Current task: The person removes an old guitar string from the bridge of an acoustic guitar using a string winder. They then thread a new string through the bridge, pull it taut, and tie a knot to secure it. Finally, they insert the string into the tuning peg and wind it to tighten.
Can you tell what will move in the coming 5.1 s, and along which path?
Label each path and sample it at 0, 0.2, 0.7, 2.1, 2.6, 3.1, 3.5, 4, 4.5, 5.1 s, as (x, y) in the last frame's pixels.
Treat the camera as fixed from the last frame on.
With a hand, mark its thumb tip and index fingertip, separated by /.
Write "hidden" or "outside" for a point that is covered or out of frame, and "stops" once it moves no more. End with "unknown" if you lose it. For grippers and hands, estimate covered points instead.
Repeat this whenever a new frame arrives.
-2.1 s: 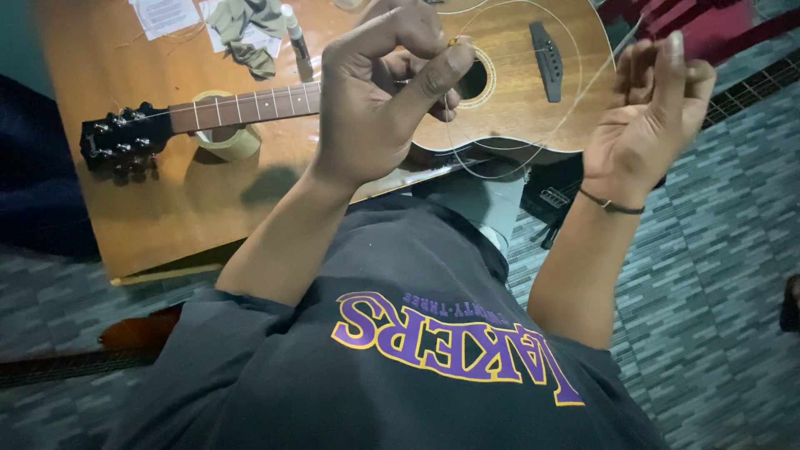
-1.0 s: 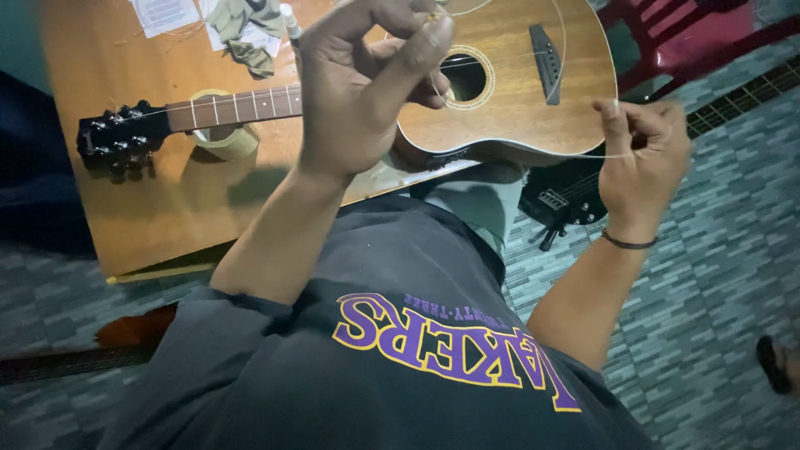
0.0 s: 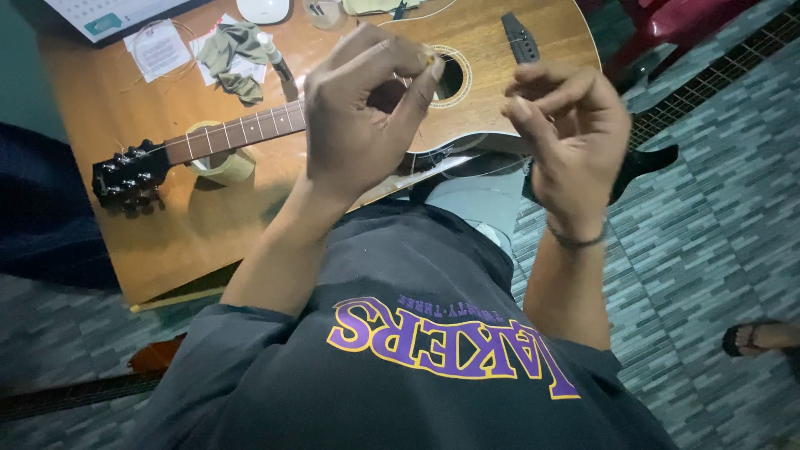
thin metal guitar string with yellow ball end: (481, 144) (456, 142) (457, 149) (454, 141) (431, 169) (426, 148) (431, 149) (465, 124) (479, 102) (461, 128)
left hand: (433, 60)/(422, 83) (445, 80)/(436, 96) (439, 89)/(430, 100) (393, 68)/(378, 84) (412, 83)/(405, 95) (423, 99)/(417, 108) (431, 104)/(424, 116) (392, 80)/(378, 93) (365, 47)/(348, 69) (459, 101)/(438, 120)
right hand: (512, 101)/(534, 111) (502, 82)/(521, 97) (483, 96)/(488, 83) (577, 125)/(564, 117) (467, 151)/(487, 162) (463, 104)/(489, 130) (483, 107)/(477, 80) (651, 63)/(649, 54) (682, 103)/(687, 49) (473, 91)/(509, 101)

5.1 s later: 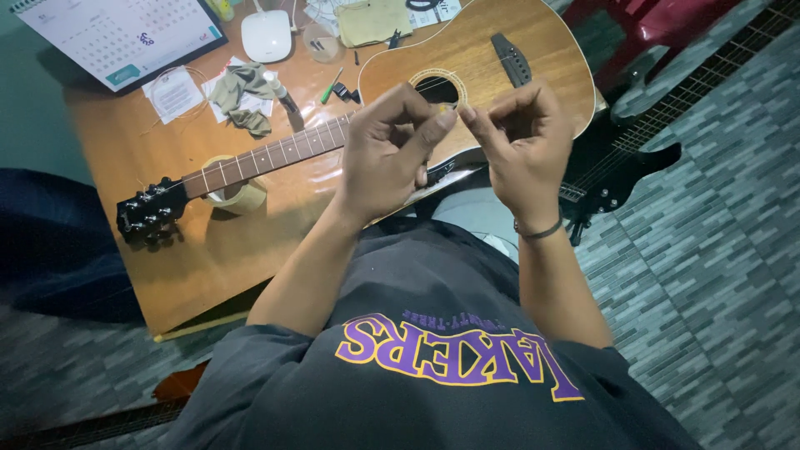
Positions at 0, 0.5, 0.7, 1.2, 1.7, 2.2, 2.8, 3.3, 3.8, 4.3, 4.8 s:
thin metal guitar string with yellow ball end: (456, 144) (441, 145) (438, 145) (451, 128) (453, 141) (438, 151) (434, 153) (467, 168) (452, 166) (431, 155) (422, 153)
left hand: (451, 119)/(433, 138) (442, 132)/(440, 139) (436, 131)/(431, 137) (399, 104)/(388, 120) (412, 101)/(397, 126) (444, 127)/(440, 131) (430, 136)/(418, 150) (412, 197)/(407, 196) (426, 154)/(421, 154) (425, 162)/(416, 149) (444, 154)/(400, 107)
right hand: (465, 108)/(500, 115) (456, 113)/(449, 99) (473, 114)/(462, 93) (594, 65)/(612, 42) (501, 133)/(510, 133) (447, 114)/(460, 104) (434, 118)/(433, 99) (627, 5)/outside (485, 84)/(486, 72) (419, 153)/(438, 153) (425, 131)/(439, 102)

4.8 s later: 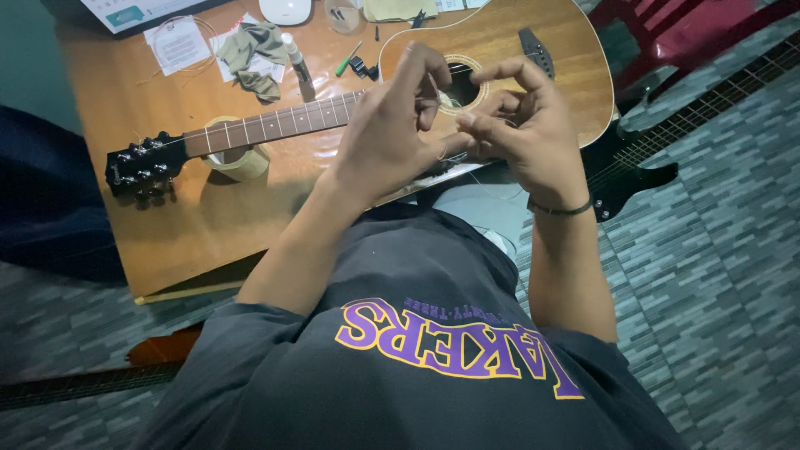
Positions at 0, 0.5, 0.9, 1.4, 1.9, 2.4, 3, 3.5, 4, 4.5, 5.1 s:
thin metal guitar string with yellow ball end: (452, 138) (443, 125) (440, 132) (441, 141) (435, 146) (433, 154) (449, 116) (462, 100) (457, 123) (458, 123) (458, 108)
left hand: (475, 142)/(440, 87) (446, 98)/(420, 75) (441, 93)/(423, 89) (433, 107)/(424, 91) (436, 103)/(421, 106) (433, 113)/(427, 112) (409, 72)/(401, 54) (391, 57)/(376, 41) (454, 99)/(455, 85) (443, 95)/(441, 86) (397, 53)/(383, 42)
right hand: (459, 116)/(476, 87) (464, 117)/(465, 111) (478, 101)/(446, 112) (469, 118)/(461, 90) (466, 143)/(444, 119) (462, 141)/(447, 142) (501, 78)/(498, 84) (579, 67)/(565, 71) (459, 94)/(481, 84) (497, 89)/(484, 68) (549, 77)/(544, 80)

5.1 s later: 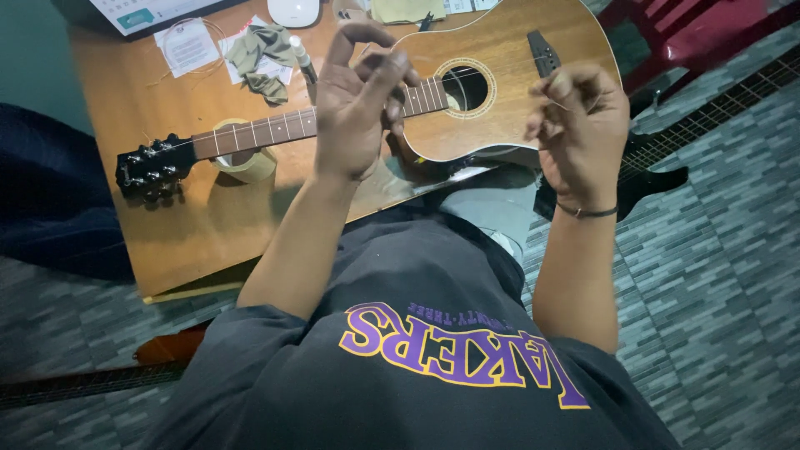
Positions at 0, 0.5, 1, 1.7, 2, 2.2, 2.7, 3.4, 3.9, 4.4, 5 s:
thin metal guitar string with yellow ball end: (465, 112) (460, 134) (466, 122) (470, 96) (463, 98) (462, 97) (458, 107) (452, 111) (450, 111) (451, 110) (462, 108)
left hand: (404, 59)/(391, 47) (458, 100)/(462, 80) (448, 95)/(442, 76) (419, 79)/(417, 55) (417, 77)/(412, 57) (421, 83)/(419, 63) (416, 75)/(420, 63) (426, 67)/(422, 57) (427, 65)/(425, 57) (441, 81)/(437, 69) (461, 111)/(451, 67)
right hand: (558, 82)/(552, 84) (460, 103)/(489, 103) (521, 73)/(511, 60) (576, 62)/(572, 55) (531, 78)/(525, 63) (534, 72)/(509, 53) (524, 97)/(514, 90) (486, 104)/(471, 61) (463, 94)/(462, 71) (464, 91)/(461, 80) (526, 54)/(519, 14)

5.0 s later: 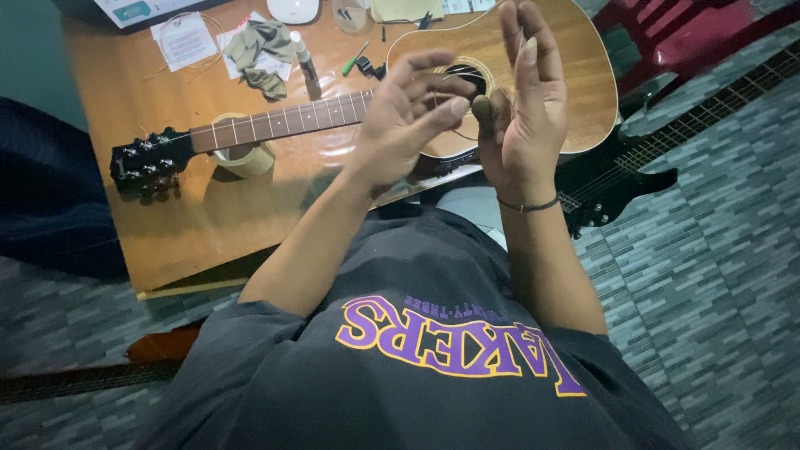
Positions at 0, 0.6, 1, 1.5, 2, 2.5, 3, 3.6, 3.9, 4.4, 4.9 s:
thin metal guitar string with yellow ball end: (465, 103) (467, 87) (467, 107) (470, 113) (453, 89) (452, 92) (464, 110) (465, 110) (466, 110) (463, 88) (458, 88)
left hand: (465, 105)/(454, 62) (410, 57)/(417, 85) (445, 67)/(451, 93) (463, 86)/(447, 114) (400, 40)/(413, 72) (399, 34)/(408, 64) (457, 83)/(468, 91) (448, 82)/(449, 109) (450, 79)/(453, 106) (418, 44)/(439, 68) (418, 40)/(436, 64)
right hand: (529, 51)/(522, 11) (549, 59)/(564, 27) (478, 104)/(493, 107) (487, 110)/(500, 94) (509, 86)/(519, 56) (481, 104)/(477, 87) (467, 99)/(490, 104) (477, 98)/(492, 74) (505, 85)/(483, 89) (531, 69)/(533, 62) (511, 76)/(520, 58)

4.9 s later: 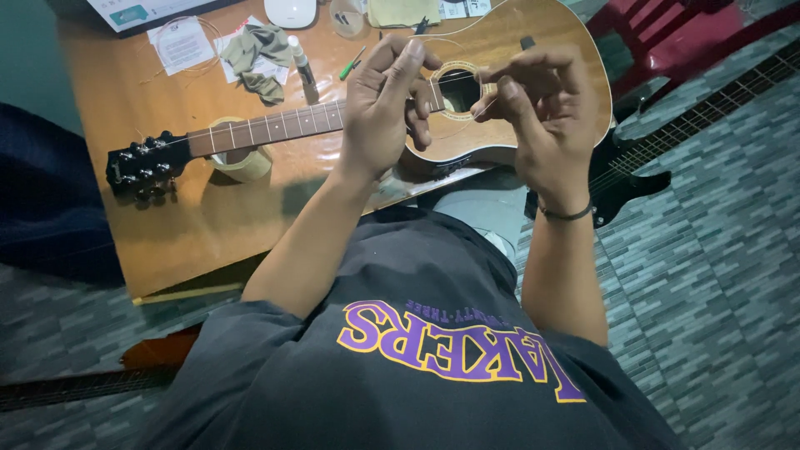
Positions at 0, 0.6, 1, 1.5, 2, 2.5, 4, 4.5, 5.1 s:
thin metal guitar string with yellow ball end: (456, 94) (460, 111) (461, 115) (466, 114) (473, 113) (476, 112) (468, 118) stops
left hand: (418, 46)/(435, 70) (438, 66)/(467, 73) (478, 114)/(458, 130) (464, 96)/(476, 62) (465, 91)/(463, 80) (476, 116)/(448, 131) (448, 90)/(442, 110) (458, 110)/(457, 115) (456, 108)/(436, 118)
right hand: (508, 83)/(517, 65) (474, 105)/(474, 88) (476, 101)/(481, 82) (488, 95)/(497, 93) (503, 86)/(507, 82) (526, 86)/(518, 80) (488, 123)/(499, 119) (496, 100)/(494, 102) (507, 97)/(501, 97)

